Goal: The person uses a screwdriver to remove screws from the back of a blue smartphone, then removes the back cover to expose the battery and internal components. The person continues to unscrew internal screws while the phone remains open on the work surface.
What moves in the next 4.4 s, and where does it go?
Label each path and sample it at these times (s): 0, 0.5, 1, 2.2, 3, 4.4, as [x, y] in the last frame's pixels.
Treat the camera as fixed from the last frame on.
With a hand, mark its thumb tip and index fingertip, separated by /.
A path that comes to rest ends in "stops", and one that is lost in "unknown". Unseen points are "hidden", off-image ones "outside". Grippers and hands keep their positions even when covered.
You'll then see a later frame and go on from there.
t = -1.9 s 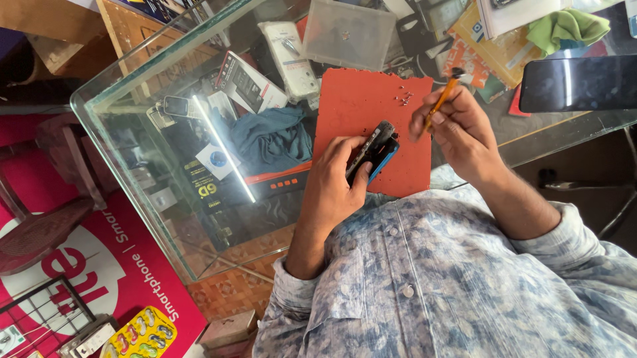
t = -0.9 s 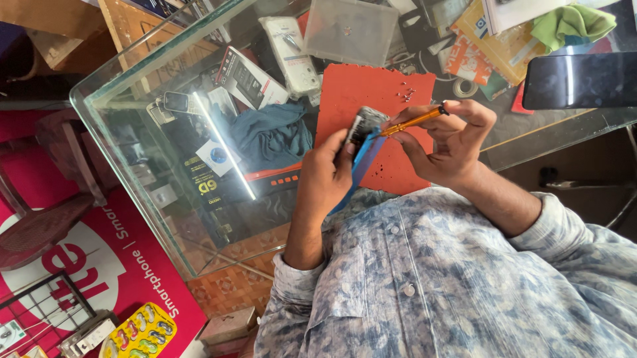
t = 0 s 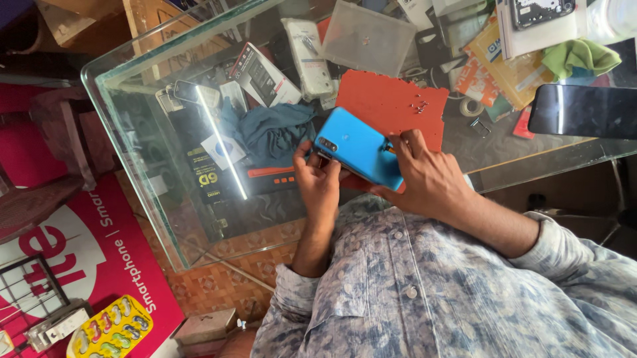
orange precision screwdriver: [389, 147] [393, 133] [398, 136] hidden hidden hidden
blue phone back cover: [360, 148] [366, 146] [365, 144] [373, 140] [372, 134] [359, 140]
smartphone body with yellow-edged battery: [348, 171] [371, 172] [373, 171] [352, 171] [351, 167] [364, 167]
left hand: [338, 158]/[313, 141] [331, 167]/[315, 135] [335, 158]/[325, 138] [340, 154]/[329, 136] [340, 150]/[327, 131] [329, 150]/[319, 133]
right hand: [375, 193]/[393, 131] [399, 168]/[385, 122] [391, 155]/[384, 145] [353, 181]/[340, 176] [347, 175]/[342, 168] [441, 125]/[450, 110]

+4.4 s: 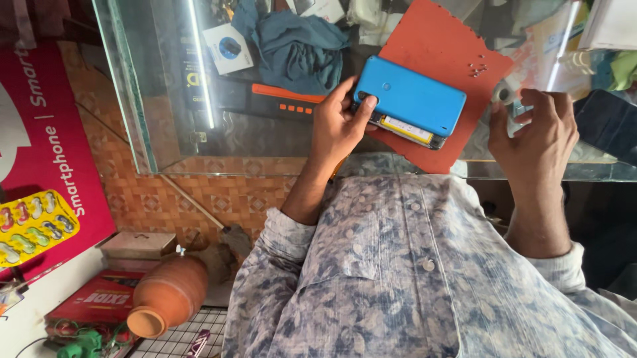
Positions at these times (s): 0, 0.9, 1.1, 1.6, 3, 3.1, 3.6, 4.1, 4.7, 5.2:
orange precision screwdriver: hidden [361, 169] [354, 178] [435, 135] [410, 119] [405, 124] [407, 117] [442, 96] [520, 35] [537, 24]
blue phone back cover: [410, 96] [402, 90] [411, 94] [421, 98] [427, 93] [427, 94] [425, 91] [423, 92] [423, 97] [422, 97]
left hand: [374, 95]/[365, 72] [362, 95]/[354, 79] [371, 97]/[361, 78] [382, 113]/[366, 94] [382, 117]/[372, 72] [382, 117]/[372, 72] [381, 115]/[372, 70] [385, 120]/[373, 63] [384, 126]/[375, 52] [384, 123]/[376, 52]
right hand: [500, 110]/[518, 98] [401, 164]/[386, 155] [385, 177]/[369, 167] [420, 144]/[429, 133] [396, 125]/[404, 112] [400, 138]/[407, 131] [392, 121]/[409, 100] [431, 107]/[472, 87] [502, 44]/[521, 31] [523, 34]/[543, 20]

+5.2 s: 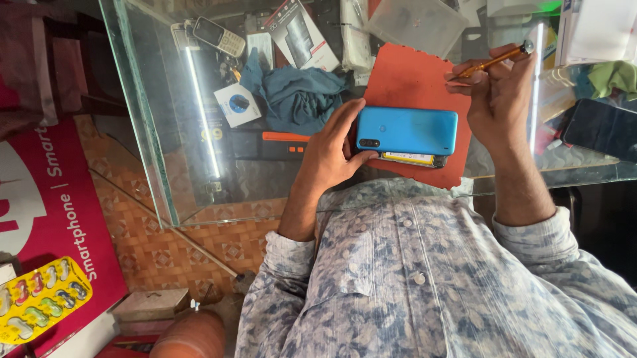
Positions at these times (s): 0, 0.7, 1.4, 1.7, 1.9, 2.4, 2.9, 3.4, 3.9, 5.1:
orange precision screwdriver: [491, 63] [497, 67] [421, 151] [410, 156] [407, 166] [412, 166] [402, 163] [398, 163] [410, 156] [392, 164]
smartphone body with yellow-edged battery: [404, 158] [403, 160] [393, 155] [394, 153] [390, 154] [390, 154] [381, 154] [377, 155] [377, 153] [383, 159]
left hand: [376, 157]/[360, 99] [376, 155]/[361, 103] [366, 149]/[350, 127] [370, 155]/[351, 138] [371, 155]/[350, 142] [358, 149]/[347, 141] [360, 148]/[350, 140] [361, 150]/[350, 142] [362, 157]/[348, 138] [360, 162]/[350, 146]
right hand: [481, 71]/[494, 59] [490, 69]/[501, 65] [414, 155]/[421, 147] [404, 162]/[411, 152] [398, 170]/[404, 165] [400, 174]/[407, 161] [394, 166]/[406, 157] [389, 166]/[401, 159] [397, 155]/[401, 156] [398, 168]/[403, 162]

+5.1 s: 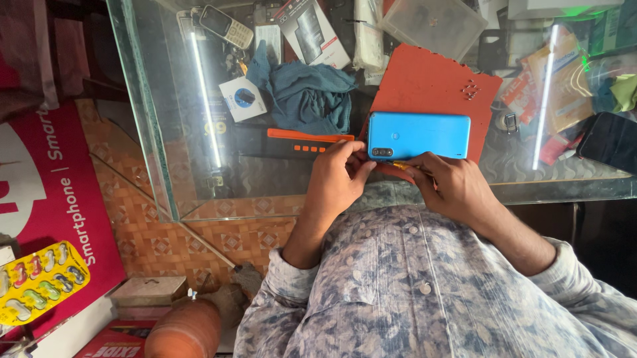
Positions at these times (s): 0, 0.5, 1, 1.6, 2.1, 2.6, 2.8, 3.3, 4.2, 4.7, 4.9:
orange precision screwdriver: [406, 168] [451, 162] [425, 182] [460, 149] [415, 180] [411, 177] [410, 177] [408, 177] [405, 169] [443, 183] [491, 168]
blue phone back cover: [419, 136] [417, 135] [418, 138] [417, 137] [417, 136] [419, 136] [420, 136] [420, 135] [423, 129] [418, 128] [402, 106]
smartphone body with yellow-edged battery: [398, 163] [416, 160] stops
left hand: [373, 164]/[364, 148] [376, 147]/[365, 129] [373, 143]/[365, 126] [366, 137]/[364, 124] [365, 137]/[365, 124] [369, 137]/[367, 123] [370, 136]/[368, 123] [370, 134]/[368, 123] [372, 133]/[371, 121] [368, 126]/[371, 113] [347, 115]/[348, 99]
right hand: [412, 173]/[417, 167] [434, 173]/[446, 151] [419, 187]/[423, 175] [439, 160]/[448, 144] [407, 183]/[418, 171] [405, 178]/[417, 171] [404, 177]/[415, 170] [403, 178]/[413, 170] [403, 175]/[416, 164] [437, 185]/[445, 176] [483, 164]/[491, 157]

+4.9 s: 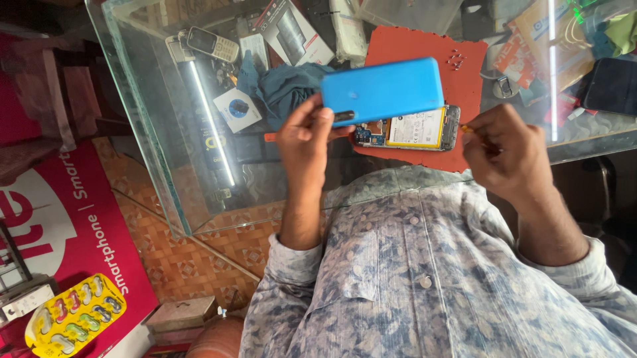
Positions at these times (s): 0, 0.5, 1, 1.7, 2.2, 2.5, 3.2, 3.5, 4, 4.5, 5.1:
orange precision screwdriver: [481, 139] [537, 96] [595, 110] [499, 102] [504, 94] [511, 81] [467, 81] [471, 97] [467, 128] [437, 137] [418, 151]
blue phone back cover: [382, 92] [491, 133] [550, 66] [490, 77] stops
smartphone body with yellow-edged battery: [406, 129] [406, 129] [405, 131] [394, 122] [393, 122] [389, 125] [397, 136] [377, 133] [370, 136] stops
left hand: [327, 109]/[327, 94] [420, 158]/[418, 150] [400, 166]/[411, 102] [394, 150]/[391, 110] [394, 150]/[390, 112] [392, 150]/[387, 114] [398, 162]/[395, 119] [375, 155]/[380, 124] [398, 158]/[392, 130] stops
right hand: [472, 136]/[479, 128] [544, 87]/[514, 106] [567, 102]/[585, 89] [491, 106]/[490, 84] [492, 98]/[495, 87] [496, 81]/[500, 70] [469, 96]/[470, 83] [486, 109]/[480, 104] [465, 123]/[492, 116] [429, 145]/[467, 130] [411, 155]/[433, 153]

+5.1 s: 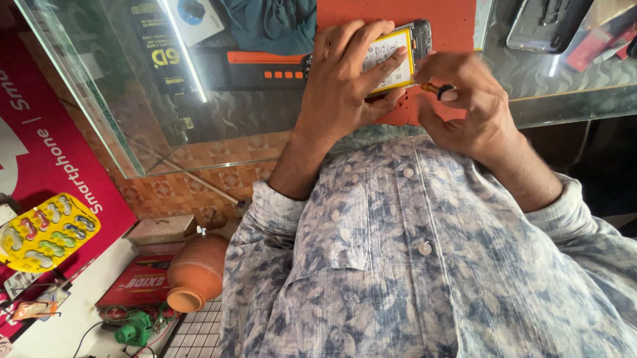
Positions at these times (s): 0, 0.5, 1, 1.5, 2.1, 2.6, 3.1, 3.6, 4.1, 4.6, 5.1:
orange precision screwdriver: [434, 88] [451, 74] [438, 95] [433, 87] [444, 82] [446, 81] [437, 146] [452, 147] [464, 67] [450, 74] [442, 85]
left hand: [404, 91]/[401, 55] [402, 88]/[398, 54] [399, 92]/[400, 55] [403, 91]/[401, 55] [403, 92]/[397, 43] [284, 65]/[301, 47] [357, 86]/[361, 67] [398, 100]/[391, 51] [394, 99]/[387, 48] [393, 100]/[380, 47] [384, 109]/[359, 28]
right hand: [422, 94]/[456, 93] [428, 84]/[464, 74] [427, 96]/[442, 97] [422, 98]/[445, 87] [430, 80]/[461, 73] [432, 78]/[458, 79] [428, 119]/[404, 111] [440, 147]/[419, 137] [447, 80]/[507, 53] [432, 80]/[477, 71] [432, 96]/[458, 84]

